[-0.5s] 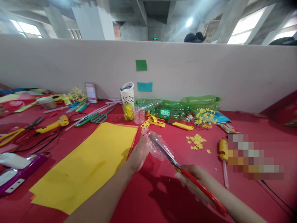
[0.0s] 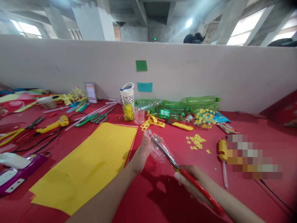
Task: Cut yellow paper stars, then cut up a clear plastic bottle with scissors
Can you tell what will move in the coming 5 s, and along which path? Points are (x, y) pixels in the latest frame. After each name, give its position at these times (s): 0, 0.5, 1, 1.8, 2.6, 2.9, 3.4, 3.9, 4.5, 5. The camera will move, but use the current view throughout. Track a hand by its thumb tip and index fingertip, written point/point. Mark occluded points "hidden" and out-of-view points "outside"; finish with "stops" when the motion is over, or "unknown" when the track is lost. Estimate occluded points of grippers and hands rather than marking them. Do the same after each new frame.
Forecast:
clear plastic bottle top: (159, 146) (159, 146) (152, 142) (144, 137) (147, 138) (146, 138) (147, 140) (150, 142) (151, 142) (153, 143)

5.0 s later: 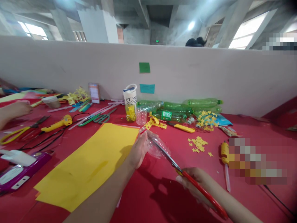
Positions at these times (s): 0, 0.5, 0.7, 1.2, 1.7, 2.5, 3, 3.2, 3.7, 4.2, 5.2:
clear plastic bottle top: (155, 144) (158, 147) (158, 147) (159, 148) (160, 148) (144, 137) (150, 140) (149, 139) (150, 140) (151, 140) (152, 141)
left hand: (147, 132)/(153, 134) (151, 136)/(157, 137) (151, 136)/(157, 137) (154, 141)/(159, 139) (154, 142)/(162, 141) (137, 128)/(139, 129) (143, 130)/(149, 134) (141, 129)/(148, 133) stops
right hand: (170, 176)/(186, 186) (171, 174)/(186, 186) (172, 175)/(186, 187) (173, 174)/(184, 187) (171, 175)/(187, 186) (177, 177)/(192, 183) (177, 174)/(186, 186) (177, 176)/(186, 188) (175, 175)/(186, 187) (172, 175)/(186, 186) (172, 176)/(186, 187)

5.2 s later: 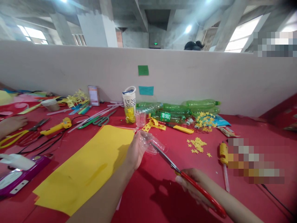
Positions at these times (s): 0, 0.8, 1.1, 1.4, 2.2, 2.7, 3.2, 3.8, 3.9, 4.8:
clear plastic bottle top: (152, 143) (154, 145) (157, 147) (157, 147) (159, 149) (158, 149) (154, 147) (153, 147) (153, 146) (150, 134)
red-handled scissors: (183, 175) (183, 173) (183, 173) (183, 173) (183, 173) (181, 171) (189, 161) (180, 168) (178, 168) (184, 155)
left hand: (140, 131)/(145, 134) (143, 133)/(151, 135) (147, 139)/(152, 137) (148, 138)/(152, 136) (152, 142)/(155, 138) (151, 140)/(155, 138) (147, 135)/(150, 138) (150, 140)/(150, 138) (150, 141)/(151, 138) (145, 126)/(149, 126)
right hand: (171, 177)/(185, 188) (171, 175)/(184, 187) (171, 173)/(184, 186) (171, 176)/(185, 187) (172, 174)/(184, 187) (172, 172)/(182, 186) (177, 159)/(187, 172) (171, 168)/(181, 173) (171, 169)/(180, 174) (175, 154)/(182, 165)

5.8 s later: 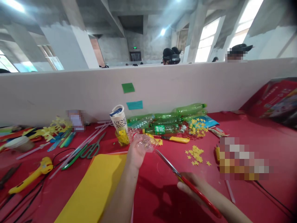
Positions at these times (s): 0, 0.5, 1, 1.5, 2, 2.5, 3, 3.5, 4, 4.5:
clear plastic bottle top: (143, 143) (149, 143) (154, 146) (154, 146) (154, 146) (144, 130) (146, 132) (146, 133) (150, 133) (155, 134)
red-handled scissors: (183, 179) (185, 182) (187, 181) (187, 182) (188, 182) (183, 168) (181, 164) (181, 166) (181, 165) (182, 164)
left hand: (143, 137)/(143, 135) (146, 139)/(146, 136) (151, 142)/(151, 138) (152, 143)/(150, 137) (151, 142)/(150, 136) (138, 127)/(138, 120) (139, 127)/(141, 120) (135, 122)/(143, 121) (138, 122)/(146, 122) (144, 124)/(153, 123)
right hand: (176, 185)/(187, 189) (179, 187)/(188, 195) (182, 186)/(190, 197) (181, 187)/(191, 197) (181, 184)/(187, 197) (172, 171)/(186, 181) (172, 166)/(184, 176) (173, 169)/(183, 179) (171, 168)/(184, 177) (173, 166)/(187, 175)

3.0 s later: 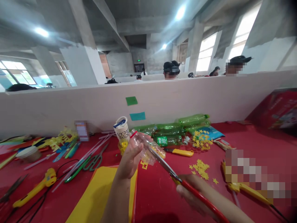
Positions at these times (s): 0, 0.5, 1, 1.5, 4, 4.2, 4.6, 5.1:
clear plastic bottle top: (148, 148) (148, 149) (152, 148) (157, 150) hidden (159, 151) (142, 143) (146, 144)
red-handled scissors: (183, 183) (183, 186) (184, 184) (185, 183) (184, 179) (185, 178) (193, 179) (191, 182)
left hand: (141, 143)/(143, 135) (137, 138)/(144, 136) (140, 137)/(148, 137) (146, 139)/(155, 138) unknown
right hand: (174, 186)/(187, 198) (175, 190)/(187, 201) (172, 187)/(188, 198) (175, 186)/(191, 197) (174, 180)/(190, 192) (173, 179)/(188, 190) (185, 188)/(194, 192) (181, 186)/(193, 196)

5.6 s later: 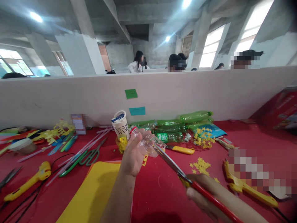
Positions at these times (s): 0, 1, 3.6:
clear plastic bottle top: (148, 142) (147, 144) (160, 149)
left hand: (141, 133)/(143, 130) (136, 132)/(143, 131) (148, 143)/(149, 136)
right hand: (186, 192)/(196, 205) (181, 192)/(195, 201) (179, 181)/(192, 197)

